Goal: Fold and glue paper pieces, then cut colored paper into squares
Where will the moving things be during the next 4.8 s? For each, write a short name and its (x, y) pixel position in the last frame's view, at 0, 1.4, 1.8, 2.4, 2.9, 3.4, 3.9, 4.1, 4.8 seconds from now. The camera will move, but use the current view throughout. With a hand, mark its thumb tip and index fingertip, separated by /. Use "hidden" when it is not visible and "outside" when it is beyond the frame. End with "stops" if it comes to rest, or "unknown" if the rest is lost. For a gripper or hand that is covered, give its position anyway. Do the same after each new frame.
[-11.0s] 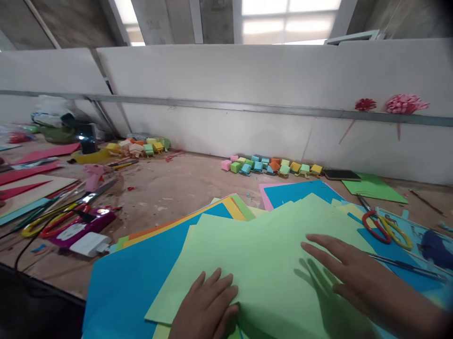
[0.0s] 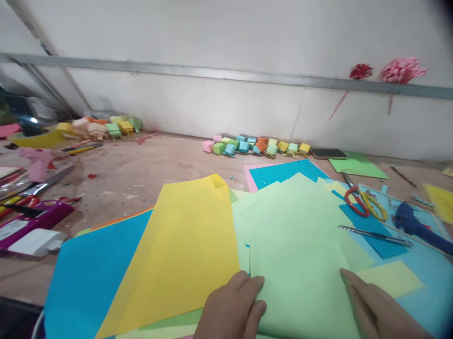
light green paper sheet: (301, 282) (337, 287) (308, 277) (311, 278) (285, 267) (283, 260) stops
left hand: (252, 300)/(263, 286) (253, 312)/(271, 320) (254, 304)/(259, 285) (257, 293)/(257, 304) (241, 288)/(253, 275) (242, 284)/(254, 267) (243, 288)/(252, 270) (243, 289)/(252, 269) (236, 289)/(247, 284)

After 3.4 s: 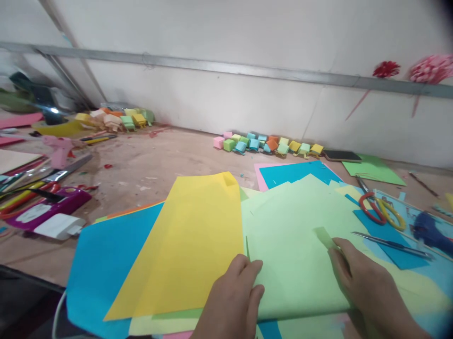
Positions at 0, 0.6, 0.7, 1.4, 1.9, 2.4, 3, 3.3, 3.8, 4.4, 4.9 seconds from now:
light green paper sheet: (294, 262) (294, 264) (294, 264) (293, 263) (295, 263) (295, 262) (296, 257) (299, 259) (299, 259) (292, 230) (290, 230)
left hand: (252, 283)/(264, 267) (253, 287)/(262, 269) (253, 288)/(262, 269) (246, 288)/(257, 283) (263, 308)/(274, 265) (285, 284)/(283, 249) (285, 276)/(286, 242) (284, 279)/(285, 245) (286, 283)/(290, 251) (284, 248)/(288, 227) (284, 250)/(288, 228)
right hand: (334, 250)/(331, 244) (336, 253)/(331, 245) (336, 253)/(331, 246) (334, 254)/(331, 242) (342, 264)/(333, 255) (341, 258)/(329, 248) (337, 252)/(329, 253) (328, 233)/(326, 238) (309, 228)/(302, 216) (305, 202)/(303, 201) (307, 246)/(300, 225)

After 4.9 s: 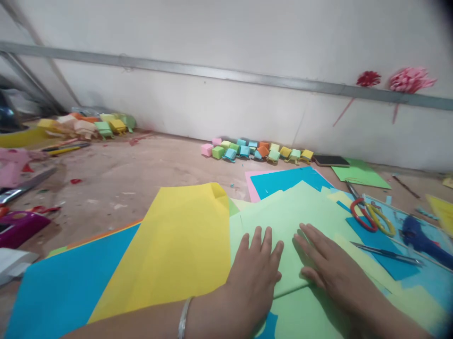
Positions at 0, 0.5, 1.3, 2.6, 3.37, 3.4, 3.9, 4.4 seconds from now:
light green paper sheet: (285, 245) (288, 249) (285, 251) (293, 251) (292, 252) (292, 252) (287, 255) (293, 255)
left hand: (279, 269)/(282, 242) (283, 267)/(280, 247) (282, 277)/(294, 254) (285, 279)/(292, 248) (284, 277)/(292, 248) (284, 278)/(292, 248) (283, 278)/(291, 248) (297, 269)/(302, 245)
right hand: (302, 262)/(295, 238) (304, 307)/(303, 258) (328, 319)/(338, 268) outside/(280, 296) outside/(263, 296) outside/(263, 296) (397, 292)/(385, 267) outside

